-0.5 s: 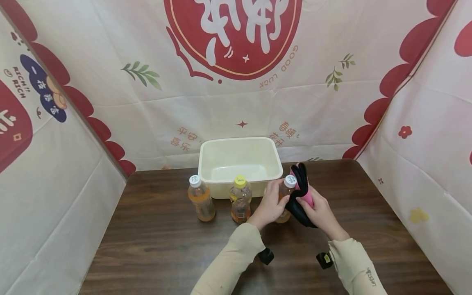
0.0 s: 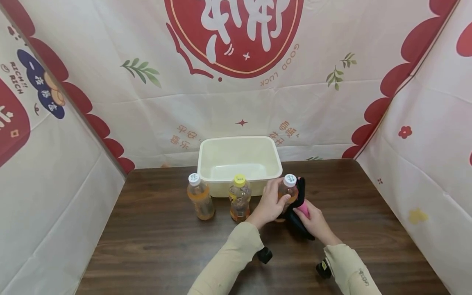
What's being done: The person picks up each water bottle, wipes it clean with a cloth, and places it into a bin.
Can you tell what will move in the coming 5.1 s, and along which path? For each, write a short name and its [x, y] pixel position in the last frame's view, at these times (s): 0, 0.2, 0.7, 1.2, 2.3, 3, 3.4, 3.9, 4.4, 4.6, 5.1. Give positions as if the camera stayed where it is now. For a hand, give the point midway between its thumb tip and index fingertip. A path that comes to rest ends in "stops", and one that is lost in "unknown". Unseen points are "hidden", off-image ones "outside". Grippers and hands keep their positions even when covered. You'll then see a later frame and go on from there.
pink and black cloth: [299, 211] [296, 222] [296, 222] [297, 221] [301, 195] [297, 218] [296, 221] [304, 206] [301, 195] [301, 197] [295, 219]
right hand: [303, 205] [299, 215] [298, 217] [300, 215] [305, 189] [300, 212] [299, 215] [306, 199] [304, 190] [304, 193] [298, 216]

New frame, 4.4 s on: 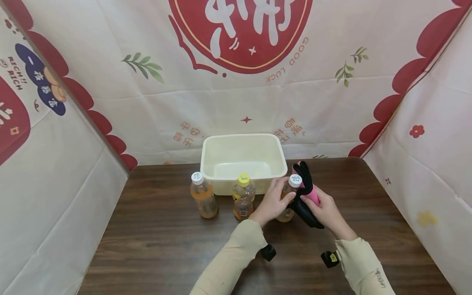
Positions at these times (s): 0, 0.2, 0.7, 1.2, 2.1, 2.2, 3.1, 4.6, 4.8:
pink and black cloth: [307, 196] [306, 198] [299, 220] [305, 212] [307, 201] [307, 204] [303, 221] stops
right hand: [310, 190] [311, 194] [303, 217] [308, 207] [310, 197] [309, 202] [305, 211] [302, 214] [301, 215]

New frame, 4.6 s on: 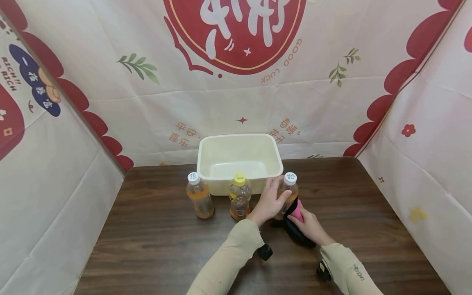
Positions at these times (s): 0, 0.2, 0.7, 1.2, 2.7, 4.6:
white-capped bottle of amber drink: [286, 197] [286, 197] [285, 198] [285, 198] [286, 198] [280, 166]
pink and black cloth: [296, 219] [296, 219] [313, 204] [312, 217] stops
left hand: [295, 183] [296, 182] [296, 183] [295, 183] [296, 183] [290, 144]
right hand: [297, 213] [297, 214] [316, 202] [309, 216] [302, 175] [292, 169]

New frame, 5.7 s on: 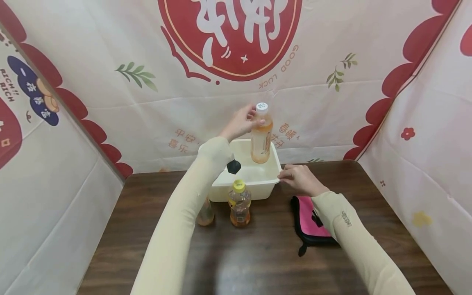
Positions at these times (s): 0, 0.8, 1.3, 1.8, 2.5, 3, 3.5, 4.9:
white-capped bottle of amber drink: [261, 135] [256, 160] stops
left hand: [271, 116] [266, 144] [267, 148] [265, 145] [238, 160] [242, 191] stops
right hand: [287, 180] [286, 180] [285, 180] [286, 180] [286, 180] [285, 179] [285, 179] [306, 210]

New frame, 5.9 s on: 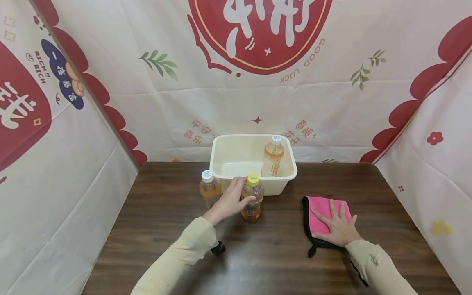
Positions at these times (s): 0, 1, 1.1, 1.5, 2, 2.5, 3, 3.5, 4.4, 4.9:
pink and black cloth: [327, 220] [328, 216] [328, 215] [330, 216] [328, 212] [304, 195] [268, 192] [266, 195] [266, 217] [270, 207]
right hand: [320, 219] [325, 212] [326, 211] [328, 210] [332, 208] [310, 195] [274, 193] [271, 196] [268, 213] [276, 206]

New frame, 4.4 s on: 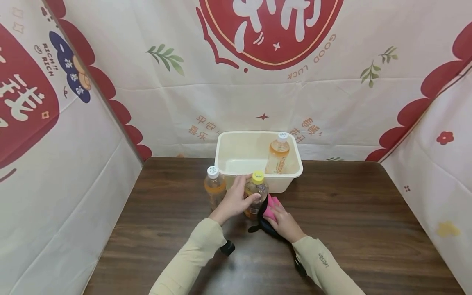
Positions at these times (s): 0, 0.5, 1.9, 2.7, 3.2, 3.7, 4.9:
pink and black cloth: [271, 215] [276, 204] [271, 216] [273, 191] [274, 202] [272, 217] [274, 206]
right hand: [272, 210] [281, 204] [274, 214] [278, 192] [278, 201] [275, 215] [278, 206]

